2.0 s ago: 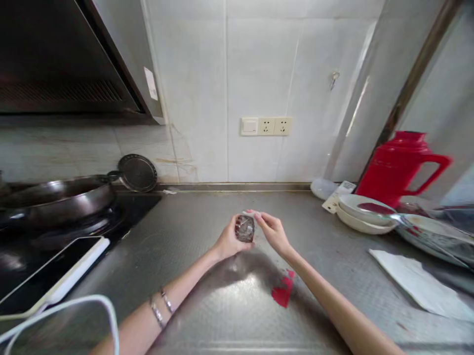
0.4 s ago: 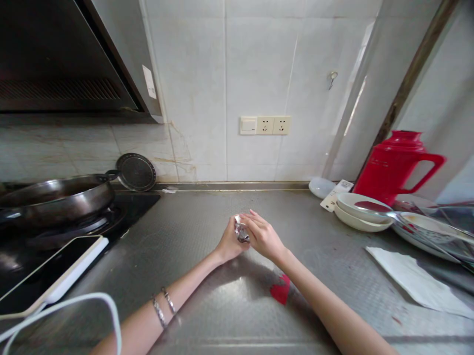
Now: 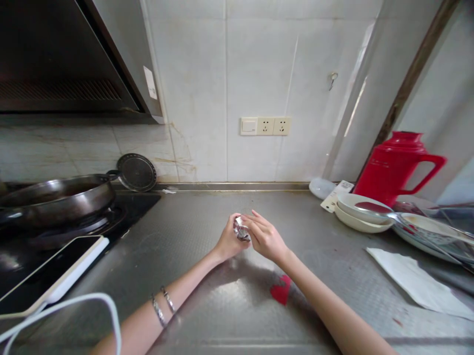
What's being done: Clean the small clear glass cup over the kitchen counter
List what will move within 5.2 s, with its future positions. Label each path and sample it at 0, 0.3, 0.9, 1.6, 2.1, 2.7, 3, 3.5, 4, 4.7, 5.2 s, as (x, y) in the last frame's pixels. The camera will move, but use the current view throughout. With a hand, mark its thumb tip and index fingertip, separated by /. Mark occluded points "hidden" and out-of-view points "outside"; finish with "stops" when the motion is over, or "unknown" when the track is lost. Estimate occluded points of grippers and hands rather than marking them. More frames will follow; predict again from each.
small folded white tissue: (238, 221) (233, 230) (232, 229) (238, 224) (240, 222) (248, 215) (243, 219) (243, 220) (256, 208) (245, 217) (245, 216)
right hand: (251, 230)/(239, 227) (247, 237)/(233, 234) (248, 236)/(230, 231) (252, 231)/(237, 226) (254, 231)/(240, 225) (257, 222)/(248, 216) (254, 227)/(243, 221) (255, 228)/(244, 222) (263, 215)/(254, 210) (258, 226)/(243, 219) (256, 225)/(243, 218)

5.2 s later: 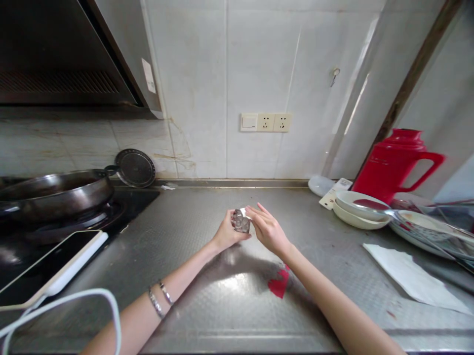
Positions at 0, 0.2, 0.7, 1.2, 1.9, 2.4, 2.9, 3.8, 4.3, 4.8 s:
small folded white tissue: (244, 212) (237, 219) (241, 206) (235, 216) (243, 211) (243, 213) (238, 215) (243, 204) stops
left hand: (252, 236)/(240, 215) (252, 234)/(238, 216) (250, 232)/(240, 213) (250, 230)/(245, 216) (250, 230)/(243, 214) (251, 231)/(243, 214) (252, 232)/(243, 216) (247, 221)/(244, 217) (246, 228)/(240, 206) (249, 236)/(241, 213)
right hand: (255, 221)/(242, 214) (250, 228)/(234, 220) (250, 213)/(239, 208) (249, 225)/(233, 219) (257, 220)/(243, 213) (256, 221)/(242, 215) (253, 224)/(238, 217) (240, 234)/(242, 203) (240, 231)/(241, 207) (238, 229)/(237, 211)

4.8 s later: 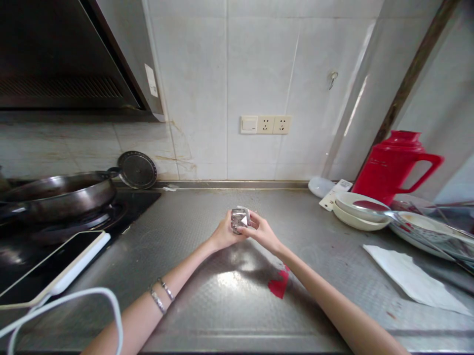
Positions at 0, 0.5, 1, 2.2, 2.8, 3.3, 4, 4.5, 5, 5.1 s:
small folded white tissue: (243, 209) (244, 210) (238, 217) (233, 226) (236, 219) (232, 231) (241, 215) stops
right hand: (238, 230)/(237, 212) (249, 213)/(242, 213) (247, 225)/(236, 220) (244, 232)/(231, 227) (249, 227)/(234, 222) (242, 237)/(230, 233) (248, 223)/(238, 215) (249, 227)/(239, 220) stops

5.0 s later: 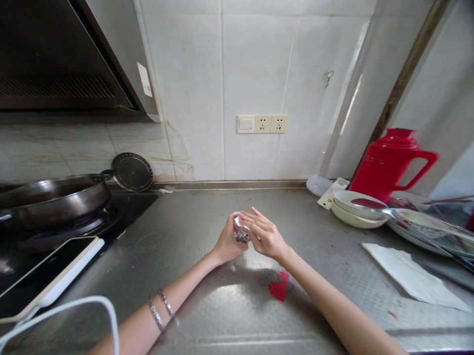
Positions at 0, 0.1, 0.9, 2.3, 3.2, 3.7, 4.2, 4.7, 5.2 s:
small folded white tissue: (237, 220) (238, 219) (238, 223) (243, 216) (244, 214) (245, 213) (241, 215) stops
right hand: (249, 231)/(236, 224) (249, 232)/(237, 224) (246, 232)/(235, 224) (252, 226)/(242, 219) (252, 222)/(243, 217) (252, 221)/(242, 216) (251, 225)/(240, 218) stops

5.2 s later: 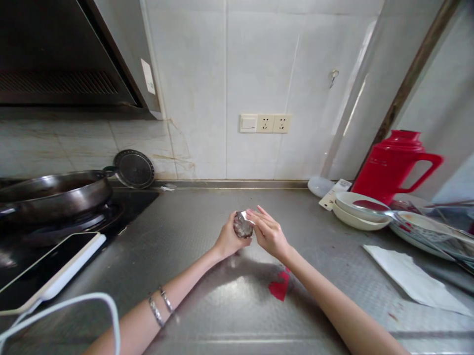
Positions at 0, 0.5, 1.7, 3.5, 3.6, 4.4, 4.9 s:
small folded white tissue: (244, 215) (246, 215) (240, 224) (250, 213) (252, 212) (249, 209) (240, 216)
right hand: (254, 224)/(244, 217) (256, 225)/(244, 218) (252, 234)/(239, 229) (248, 214)/(240, 218) (252, 210)/(243, 218) (253, 213)/(246, 210) (252, 225)/(237, 220)

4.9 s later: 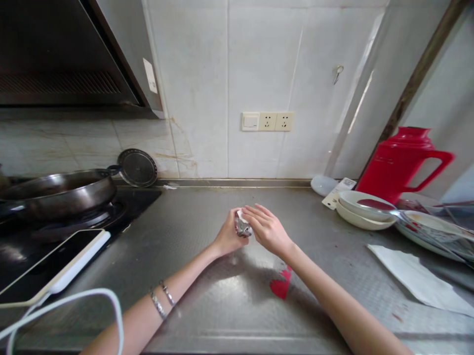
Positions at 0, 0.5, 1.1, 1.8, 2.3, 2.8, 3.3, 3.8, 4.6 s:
small folded white tissue: (241, 214) (242, 216) (241, 218) (237, 226) (237, 227) (239, 219) (245, 214) (246, 213) (242, 219)
right hand: (253, 224)/(238, 218) (254, 226)/(238, 222) (256, 228)/(239, 223) (252, 233)/(235, 229) (252, 234)/(235, 229) (252, 229)/(238, 221) (255, 224)/(245, 216) (255, 222)/(246, 214) (256, 228)/(242, 223)

